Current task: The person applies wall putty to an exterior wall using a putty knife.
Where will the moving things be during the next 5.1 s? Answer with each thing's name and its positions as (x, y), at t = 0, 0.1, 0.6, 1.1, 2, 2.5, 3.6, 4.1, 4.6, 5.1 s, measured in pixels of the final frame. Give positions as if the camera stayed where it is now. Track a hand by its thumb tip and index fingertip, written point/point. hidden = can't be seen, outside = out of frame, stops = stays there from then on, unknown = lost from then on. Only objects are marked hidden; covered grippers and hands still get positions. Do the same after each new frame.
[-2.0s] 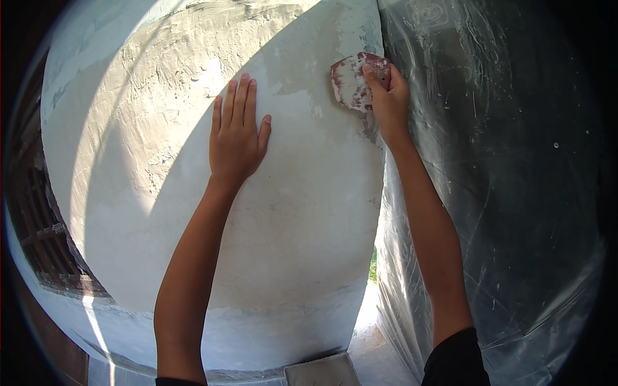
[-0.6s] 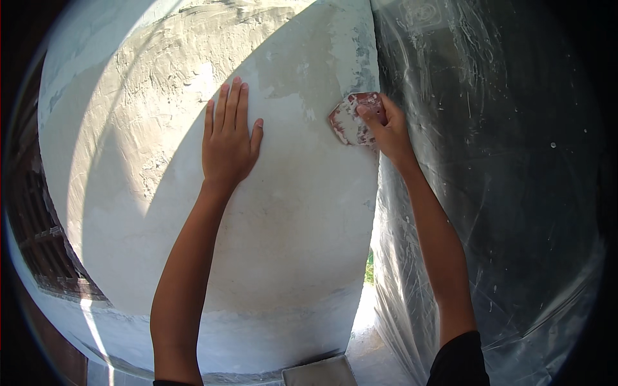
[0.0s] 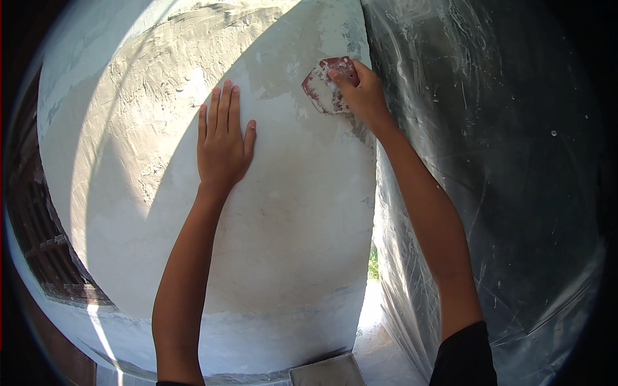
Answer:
red plastic putty scraper: (329, 85) (360, 64) (346, 69) (315, 101) (373, 191) (360, 321) outside outside outside (360, 383)
left hand: (249, 122)/(236, 88) (252, 120)/(239, 86) (248, 120)/(237, 86) (239, 125)/(228, 91) (290, 217)/(285, 185) (301, 339)/(298, 324) outside outside unknown
right hand: (327, 77)/(334, 78) (356, 51)/(361, 57) (339, 63)/(345, 67) (324, 86)/(331, 83) (382, 178)/(379, 181) (365, 313)/(364, 312) (345, 385)/(345, 383) outside outside (353, 381)/(354, 380)

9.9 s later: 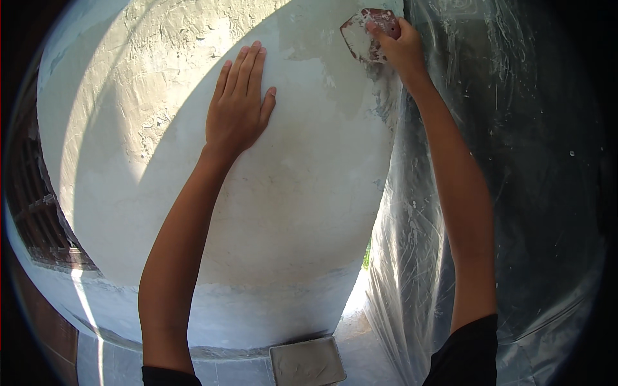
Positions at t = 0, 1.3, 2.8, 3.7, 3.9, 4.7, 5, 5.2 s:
red plastic putty scraper: (368, 36) (375, 66) (372, 65) (395, 67) (376, 69) (389, 93) (390, 92) (358, 92)
right hand: (364, 28)/(375, 28) (387, 48)/(393, 53) (371, 54)/(380, 56) (394, 58)/(400, 63) (367, 65)/(377, 64) (378, 88)/(386, 89) (384, 81)/(391, 85) (358, 85)/(367, 84)

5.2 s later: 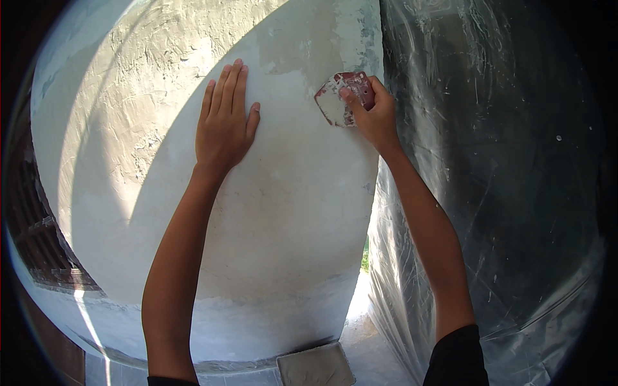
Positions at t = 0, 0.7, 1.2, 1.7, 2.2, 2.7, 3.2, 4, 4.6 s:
red plastic putty scraper: (343, 98) (358, 38) (376, 72) (366, 102) (383, 179) (356, 294) (342, 370) (330, 383) (331, 383)
right hand: (342, 91)/(352, 90) (357, 26)/(366, 33) (366, 62)/(373, 65) (354, 103)/(363, 102) (393, 168)/(389, 164) (364, 286)/(360, 287) (344, 367)/(343, 365) (335, 384)/(333, 382) (332, 380)/(330, 379)

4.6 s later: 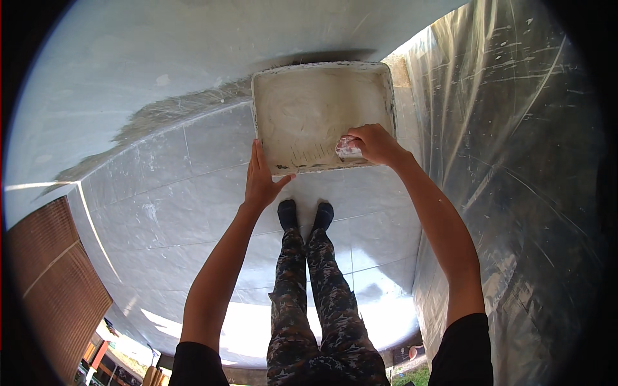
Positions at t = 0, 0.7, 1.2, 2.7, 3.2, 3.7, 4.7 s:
red plastic putty scraper: (348, 148) (405, 126) hidden hidden hidden hidden hidden
left hand: (292, 177)/(256, 140) (307, 136)/(272, 90) unknown
right hand: (351, 143)/(348, 138) (412, 113)/(398, 114) unknown

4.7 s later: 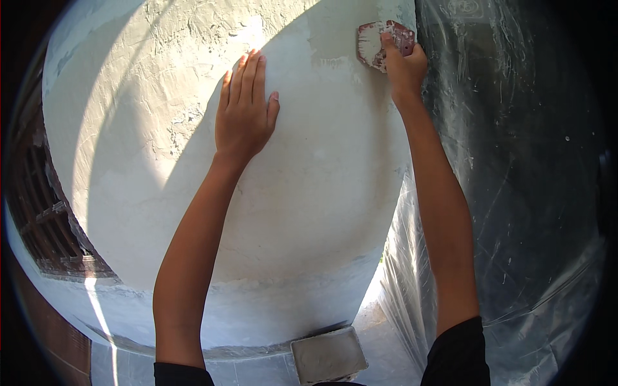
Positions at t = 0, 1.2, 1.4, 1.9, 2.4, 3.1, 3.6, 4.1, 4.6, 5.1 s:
red plastic putty scraper: (382, 45) (355, 32) (371, 28) (362, 36) (351, 44) (382, 50) (397, 56) (396, 54) (395, 56) (398, 61)
right hand: (371, 36)/(381, 45) (360, 22)/(371, 32) (360, 16)/(372, 29) (356, 26)/(368, 35) (358, 32)/(372, 38) (381, 42)/(391, 50) (396, 46)/(403, 56) (386, 46)/(395, 53) stops

